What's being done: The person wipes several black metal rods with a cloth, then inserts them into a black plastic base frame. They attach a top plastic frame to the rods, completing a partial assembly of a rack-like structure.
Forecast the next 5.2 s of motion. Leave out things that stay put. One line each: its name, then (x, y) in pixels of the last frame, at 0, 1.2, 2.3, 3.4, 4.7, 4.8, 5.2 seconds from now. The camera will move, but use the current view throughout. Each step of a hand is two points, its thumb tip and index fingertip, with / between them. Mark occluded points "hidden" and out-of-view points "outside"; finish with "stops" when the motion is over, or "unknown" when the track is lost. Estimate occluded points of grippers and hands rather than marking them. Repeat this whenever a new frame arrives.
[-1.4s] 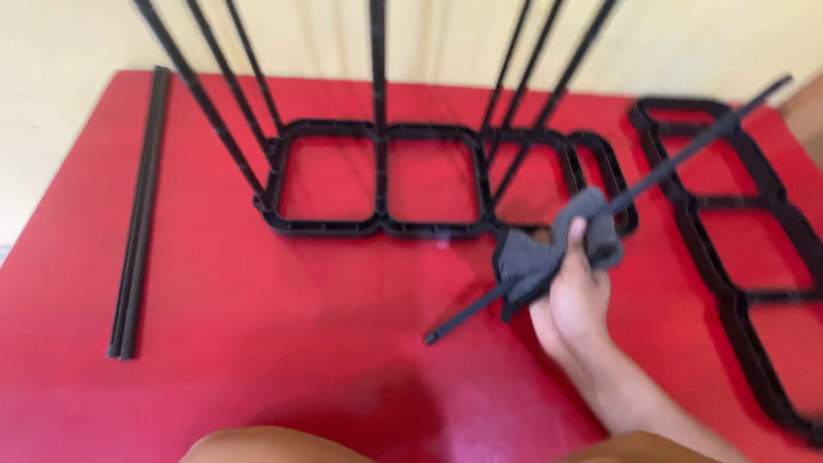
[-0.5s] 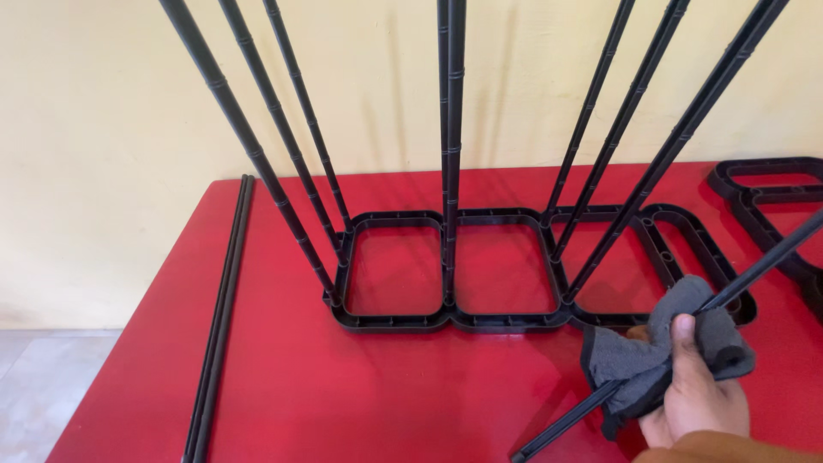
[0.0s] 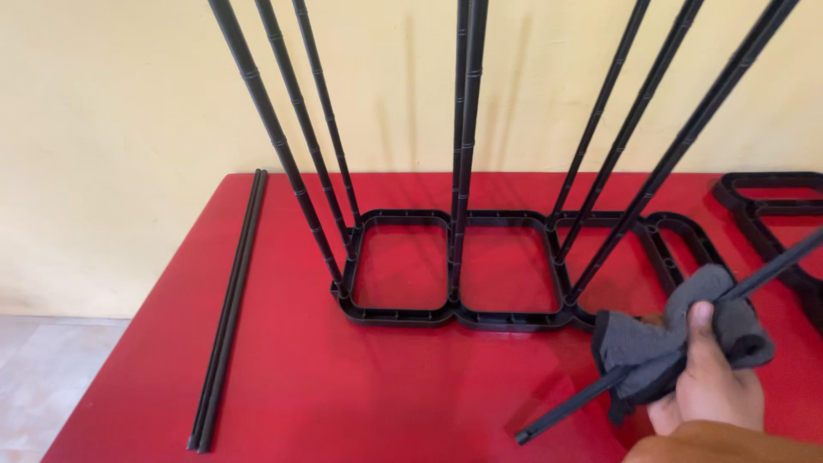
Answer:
gray cleaning cloth: (675, 341) outside (704, 239) (662, 316) (637, 372) (710, 362) outside
black metal rod: (715, 302) (780, 219) (745, 191) (723, 228) (499, 172) (498, 168) outside
left hand: (560, 321)/(536, 282) (647, 306)/(652, 295) (623, 285)/(619, 296) (603, 322)/(615, 326) (608, 251)/(621, 268) (607, 240)/(624, 265) outside
right hand: (711, 307)/(694, 300) outside (673, 254)/(690, 225) (647, 309)/(658, 287) (643, 357)/(638, 352) (734, 368)/(709, 315) outside

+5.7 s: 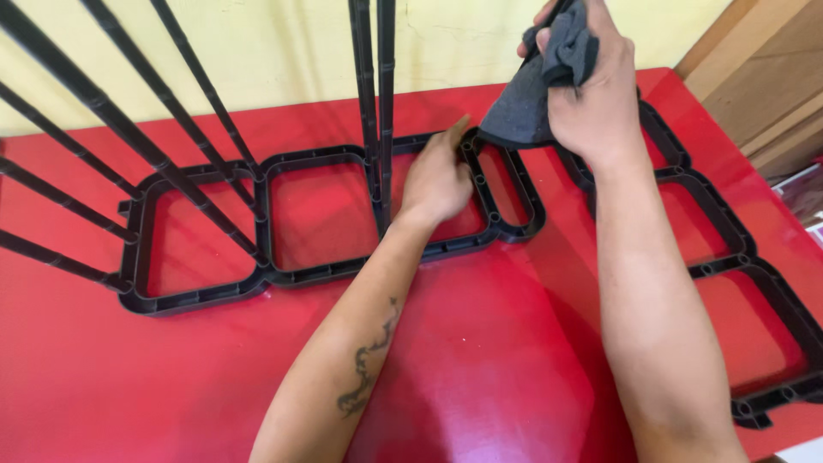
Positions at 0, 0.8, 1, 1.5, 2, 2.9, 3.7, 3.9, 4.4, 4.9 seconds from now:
gray cleaning cloth: (540, 80) (509, 70) (507, 67) (500, 75) (519, 100) (573, 40) (464, 48) (461, 51) (568, 44) (174, 376)
black metal rod: (548, 22) (507, 13) (510, 10) (513, 6) (509, 62) stops
black metal rod: outside outside outside outside outside outside outside outside outside (17, 298)
left hand: (459, 162)/(462, 118) (467, 127)/(465, 101) (465, 121)/(465, 111) (463, 136)/(466, 110) (476, 229)/(471, 175) (363, 330)/(372, 303) (470, 133)/(470, 122) (469, 140)/(468, 132) (445, 308)/(438, 263) (79, 402)/outside
right hand: (551, 28)/(545, 28) (501, 17)/(506, 9) (506, 6)/outside (503, 33)/(515, 27) (546, 56)/(558, 25) (635, 63)/(612, 33) outside (536, 15)/outside (572, 69)/(568, 43) (198, 459)/(171, 398)

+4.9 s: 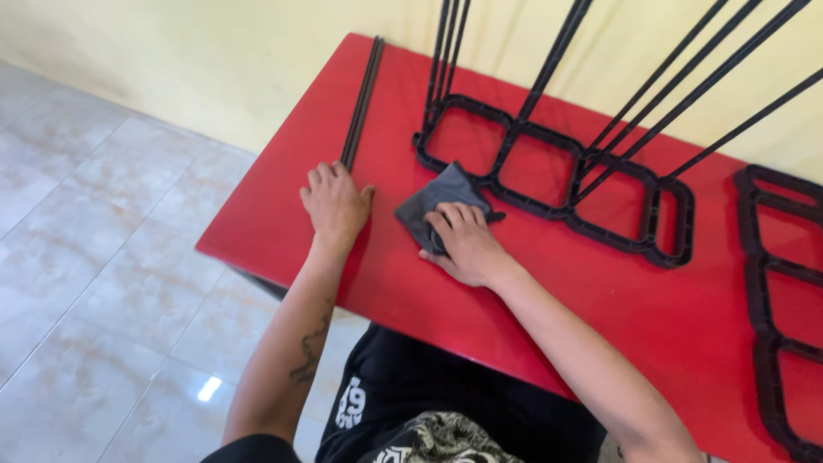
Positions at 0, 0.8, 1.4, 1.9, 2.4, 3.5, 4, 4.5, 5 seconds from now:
gray cleaning cloth: (437, 206) (432, 233) stops
black metal rod: (364, 113) (512, 105) outside outside outside outside outside outside outside
black metal rod: (356, 113) (483, 104) (810, 142) (778, 148) (770, 153) (791, 143) (799, 142) outside outside
left hand: (367, 191)/(336, 166) (487, 235)/(492, 217) (728, 203)/(733, 195) (693, 198)/(656, 217) (686, 216)/(692, 205) (696, 205)/(691, 205) (710, 192)/(693, 205) (741, 222)/(730, 225) (686, 241)/(707, 238)
right hand: (421, 261)/(427, 217) (541, 228)/(522, 176) outside (821, 172)/(782, 178) (799, 168)/(767, 176) outside/(771, 184) outside/(780, 193) outside/(812, 181) outside/(809, 228)

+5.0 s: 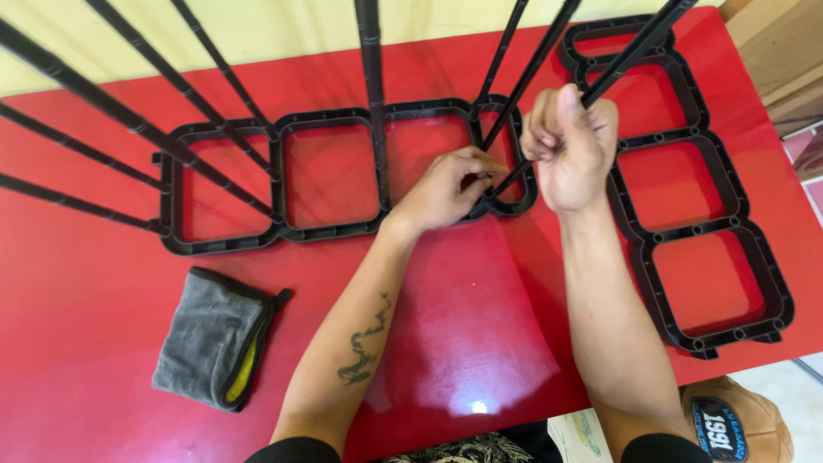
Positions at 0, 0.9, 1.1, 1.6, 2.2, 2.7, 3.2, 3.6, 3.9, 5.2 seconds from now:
black metal rod: (604, 82) (585, 64) (588, 44) outside outside hidden hidden hidden hidden hidden
black plastic rack frame: (673, 174) (673, 174) (673, 174) (673, 174) (673, 174) (673, 174) (724, 177) (719, 180) outside hidden
left hand: (487, 182)/(504, 171) (480, 193)/(500, 171) (487, 192)/(499, 171) (502, 195)/(504, 176) (497, 204)/(499, 187) (483, 232)/(474, 200) (495, 261)/(495, 241) (548, 275)/(554, 220) (771, 329)/(756, 216) unknown
right hand: (578, 92)/(567, 142) (569, 86)/(547, 129) (551, 92)/(535, 137) (546, 89)/(535, 138) (520, 115)/(513, 157) (524, 175)/(537, 140) (618, 249)/(668, 228) (662, 243)/(692, 234) outside unknown

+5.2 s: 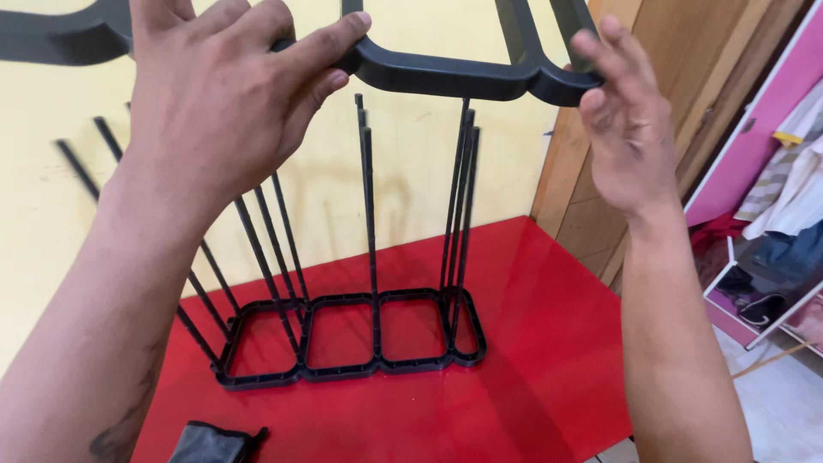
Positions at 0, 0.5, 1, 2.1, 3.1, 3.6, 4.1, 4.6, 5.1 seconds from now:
black metal rod: (455, 186) (455, 186) (455, 186) (455, 186) (455, 186) (455, 186) (429, 210) (445, 216) (442, 205)
black plastic rack frame: (341, 45) (303, 89) hidden (300, 124) (448, 112) (515, 106) (536, 123) (266, 138) (526, 113)
left hand: (323, 78)/(339, 35) (478, 102)/(510, 37) unknown
right hand: (587, 99)/(593, 50) (509, 87)/(526, 57) (477, 168)/(490, 154) (475, 166)/(469, 157) (496, 141)/(494, 131) (478, 138)/(471, 133) (473, 121)/(452, 124) (475, 119)/(459, 119) (472, 122)/(461, 123)

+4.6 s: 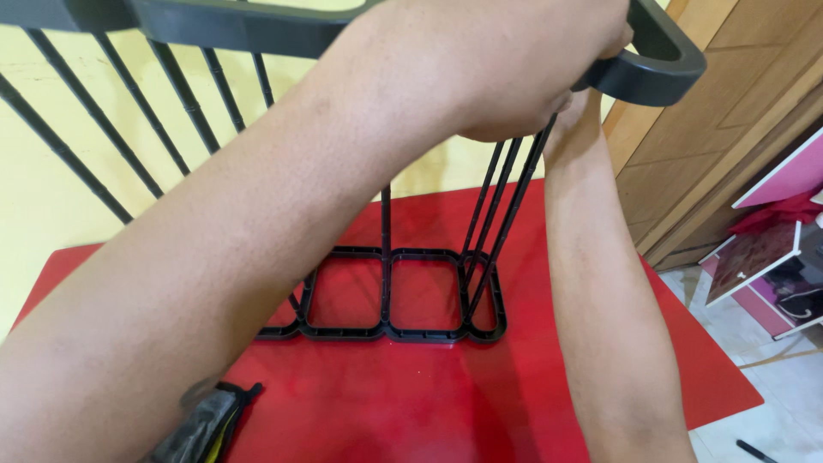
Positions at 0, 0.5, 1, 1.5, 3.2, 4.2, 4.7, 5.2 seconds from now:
black metal rod: (494, 161) (490, 146) (500, 148) (505, 149) stops
black plastic rack frame: (276, 26) (618, 40) (630, 46) (254, 10) hidden (261, 7) (254, 10) (263, 18)
left hand: (549, 78)/(559, 67) (552, 63)/(575, 43) (560, 57)/(610, 32) (553, 77)/(584, 43) unknown
right hand: (546, 39)/(524, 38) (539, 44)/(525, 44) (537, 46)/(530, 36) (544, 44)/(544, 24) (566, 48)/(567, 42) (564, 87)/(569, 76) (569, 94)/(573, 71) (565, 94)/(570, 71)

